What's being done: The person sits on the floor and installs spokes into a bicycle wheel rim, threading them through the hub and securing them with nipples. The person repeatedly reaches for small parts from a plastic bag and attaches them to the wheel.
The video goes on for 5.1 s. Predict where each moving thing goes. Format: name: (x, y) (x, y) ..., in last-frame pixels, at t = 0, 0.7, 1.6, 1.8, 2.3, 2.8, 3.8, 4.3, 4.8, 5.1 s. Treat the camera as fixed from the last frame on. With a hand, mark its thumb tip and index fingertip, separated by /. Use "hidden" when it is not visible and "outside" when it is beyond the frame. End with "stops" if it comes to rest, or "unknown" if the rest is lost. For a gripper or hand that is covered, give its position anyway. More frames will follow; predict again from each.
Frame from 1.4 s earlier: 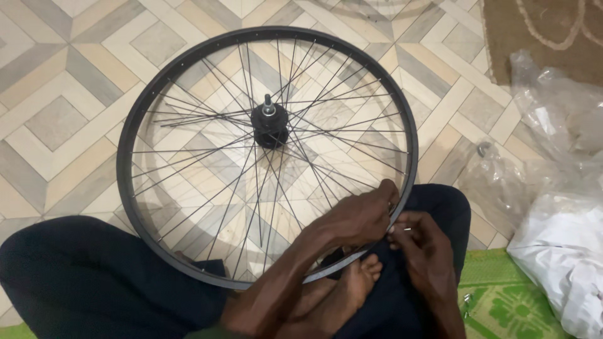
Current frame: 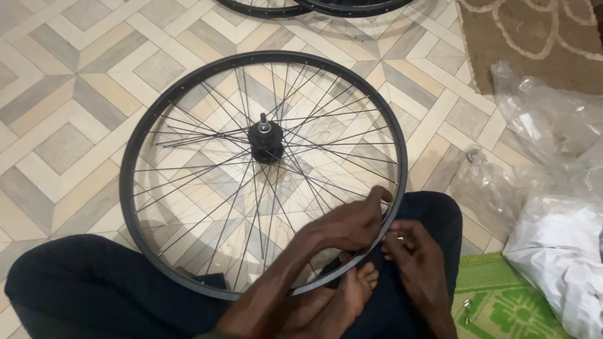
small silver spoke nipple: (400, 238) (417, 262) (400, 239) (403, 239) hidden hidden hidden hidden hidden hidden
left hand: (382, 221)/(385, 200) (380, 220)/(387, 196) (376, 219)/(378, 213) (374, 217)/(380, 211) (372, 219)/(377, 210) (379, 220)/(381, 205) (379, 219)/(382, 189) (376, 220)/(385, 188) (356, 182)/(361, 169) (268, 158)/(254, 132)
right hand: (388, 235)/(387, 230) (417, 240)/(409, 234) (389, 238)/(388, 232) (389, 234)/(391, 230) (386, 236)/(387, 232) (386, 235)/(386, 229) (397, 239)/(394, 232) (411, 248)/(405, 240) (385, 234)/(383, 227) (386, 233)/(385, 228)

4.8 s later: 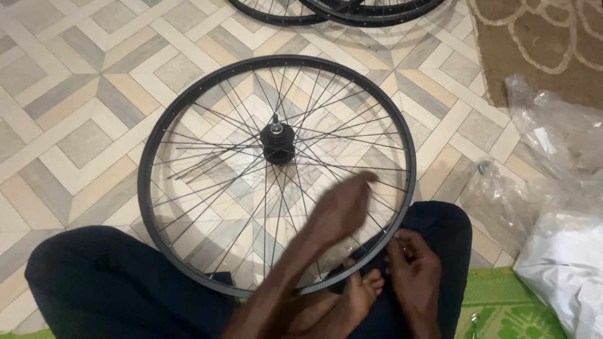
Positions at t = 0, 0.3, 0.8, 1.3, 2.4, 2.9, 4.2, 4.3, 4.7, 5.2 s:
left hand: (364, 188)/(370, 176) (278, 161)/(266, 135) (248, 160)/(253, 154) (273, 167)/(261, 160) (348, 192)/(315, 191) (379, 236)/(374, 235) (379, 234)/(383, 221) (381, 234)/(385, 220) (381, 233)/(386, 222) (376, 239)/(384, 225)
right hand: (391, 242)/(390, 236) (392, 241)/(392, 236) (394, 244)/(392, 238) (387, 253)/(382, 256) (405, 232)/(402, 230) (395, 247)/(395, 241) (386, 251)/(386, 242) stops

